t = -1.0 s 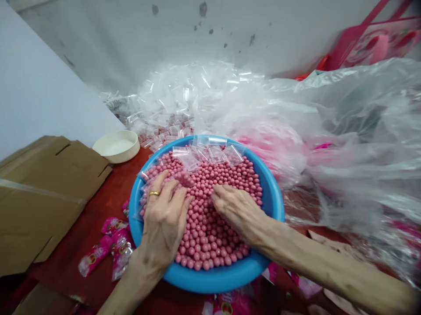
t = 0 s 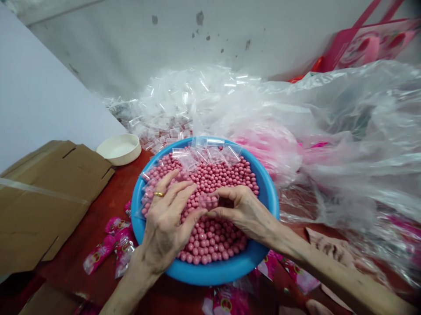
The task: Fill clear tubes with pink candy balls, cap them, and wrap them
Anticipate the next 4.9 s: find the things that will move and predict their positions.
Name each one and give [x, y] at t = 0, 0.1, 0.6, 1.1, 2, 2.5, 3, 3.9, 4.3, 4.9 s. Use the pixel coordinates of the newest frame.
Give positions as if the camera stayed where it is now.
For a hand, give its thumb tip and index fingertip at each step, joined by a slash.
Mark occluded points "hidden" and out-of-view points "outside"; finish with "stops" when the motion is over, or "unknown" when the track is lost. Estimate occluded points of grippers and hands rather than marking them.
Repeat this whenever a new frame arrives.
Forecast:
clear plastic tube: [208, 202] [207, 204] [207, 208] [202, 206] [204, 200] [209, 200] [187, 186] hidden hidden hidden
clear plastic tube: [230, 157] [230, 157] [230, 157] [230, 157] [230, 157] [230, 157] [230, 157] [224, 167] [224, 188] [226, 181]
left hand: [199, 204]/[198, 188] [204, 207]/[207, 192] [201, 208]/[205, 185] [198, 209]/[203, 181] [196, 208]/[205, 189] [200, 206]/[207, 208] [172, 190]/[175, 181] [189, 195]/[191, 185] [197, 199]/[196, 183] [195, 198]/[194, 184]
right hand: [206, 208]/[209, 214] [206, 210]/[207, 215] [221, 205]/[222, 211] [210, 197]/[208, 204] [205, 206]/[201, 201] [207, 204]/[207, 202] [194, 191]/[197, 193] [226, 169]/[222, 158] [222, 188]/[224, 189] [224, 181]/[223, 175]

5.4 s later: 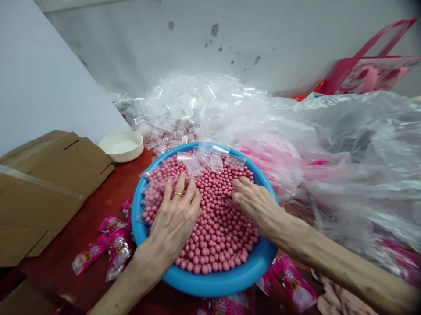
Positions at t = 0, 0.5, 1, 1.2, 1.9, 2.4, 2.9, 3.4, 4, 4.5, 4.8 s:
clear plastic tube: [224, 199] [215, 208] [225, 203] [224, 203] [218, 205] [226, 220] [224, 221] [222, 218] [217, 186] hidden hidden
left hand: [197, 205]/[198, 191] [194, 202]/[197, 191] [202, 203]/[198, 190] [197, 205]/[198, 192] [197, 205]/[197, 194] [196, 204]/[198, 193] [197, 203]/[198, 194] [198, 204]/[198, 196] [194, 185]/[205, 176] [201, 190]/[200, 187] [196, 194]/[198, 197]
right hand: [236, 201]/[237, 213] [217, 216]/[221, 220] [228, 208]/[230, 212] [227, 211]/[221, 217] [213, 219]/[219, 221] [221, 236]/[232, 237] [219, 235]/[228, 239] [216, 231]/[230, 234] [212, 193]/[220, 201] [220, 179]/[212, 179] [201, 170]/[186, 163]

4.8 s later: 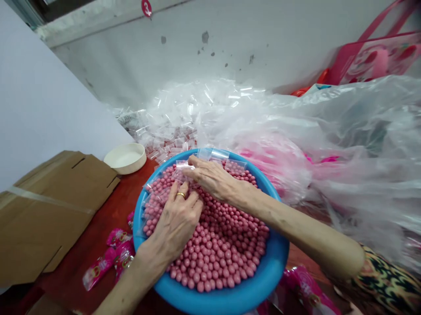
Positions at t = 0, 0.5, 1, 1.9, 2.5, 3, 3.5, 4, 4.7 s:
clear plastic tube: hidden hidden [216, 188] [218, 206] [219, 220] [218, 218] [218, 215] [216, 224] [207, 189]
right hand: [198, 179]/[183, 172] [201, 190]/[184, 178] [237, 200]/[216, 191] [220, 226]/[221, 236] [215, 229]/[217, 226] [213, 235]/[208, 226] [214, 225]/[217, 222] [210, 224]/[216, 221] [207, 193]/[203, 189]

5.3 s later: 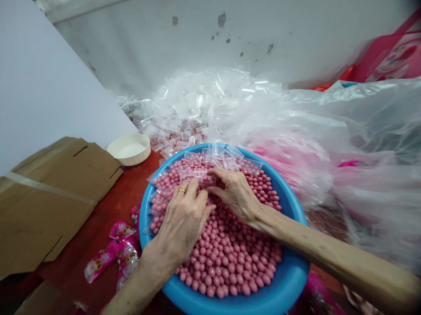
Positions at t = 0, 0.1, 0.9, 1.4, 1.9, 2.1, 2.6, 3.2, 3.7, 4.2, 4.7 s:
clear plastic tube: hidden hidden hidden hidden hidden hidden [207, 164] [213, 189] [218, 211] [225, 216] [232, 221]
right hand: [209, 187]/[203, 179] [210, 186]/[200, 177] [209, 186]/[201, 192] [213, 182]/[210, 179] [215, 194]/[223, 198] [210, 191]/[217, 197] [207, 172]/[201, 174] [256, 221]/[246, 222] [224, 222]/[226, 229] [222, 235]/[219, 244] [233, 230]/[230, 225]

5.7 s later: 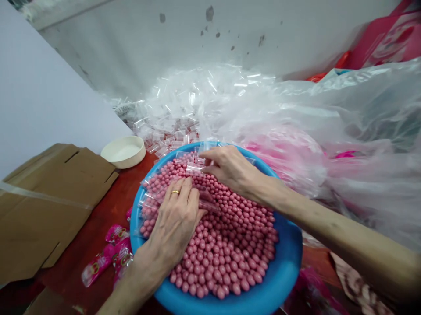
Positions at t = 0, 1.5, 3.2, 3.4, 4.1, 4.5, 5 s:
left hand: [198, 205]/[198, 197] [200, 202]/[202, 188] stops

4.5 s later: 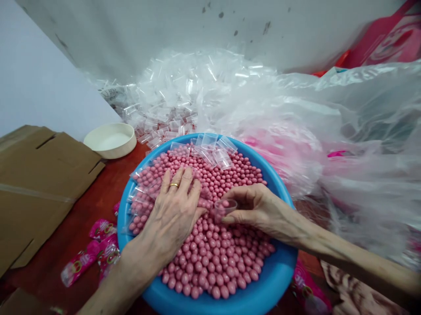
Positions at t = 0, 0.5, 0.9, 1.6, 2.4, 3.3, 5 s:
clear plastic tube: [224, 209] [227, 204] [229, 199] [191, 171] hidden hidden hidden
right hand: [221, 215]/[221, 212] [223, 226]/[222, 234] [224, 208]/[222, 200] [196, 182]/[186, 172] [255, 201]/[236, 204] [230, 215]/[228, 211] [185, 151]/[189, 161]

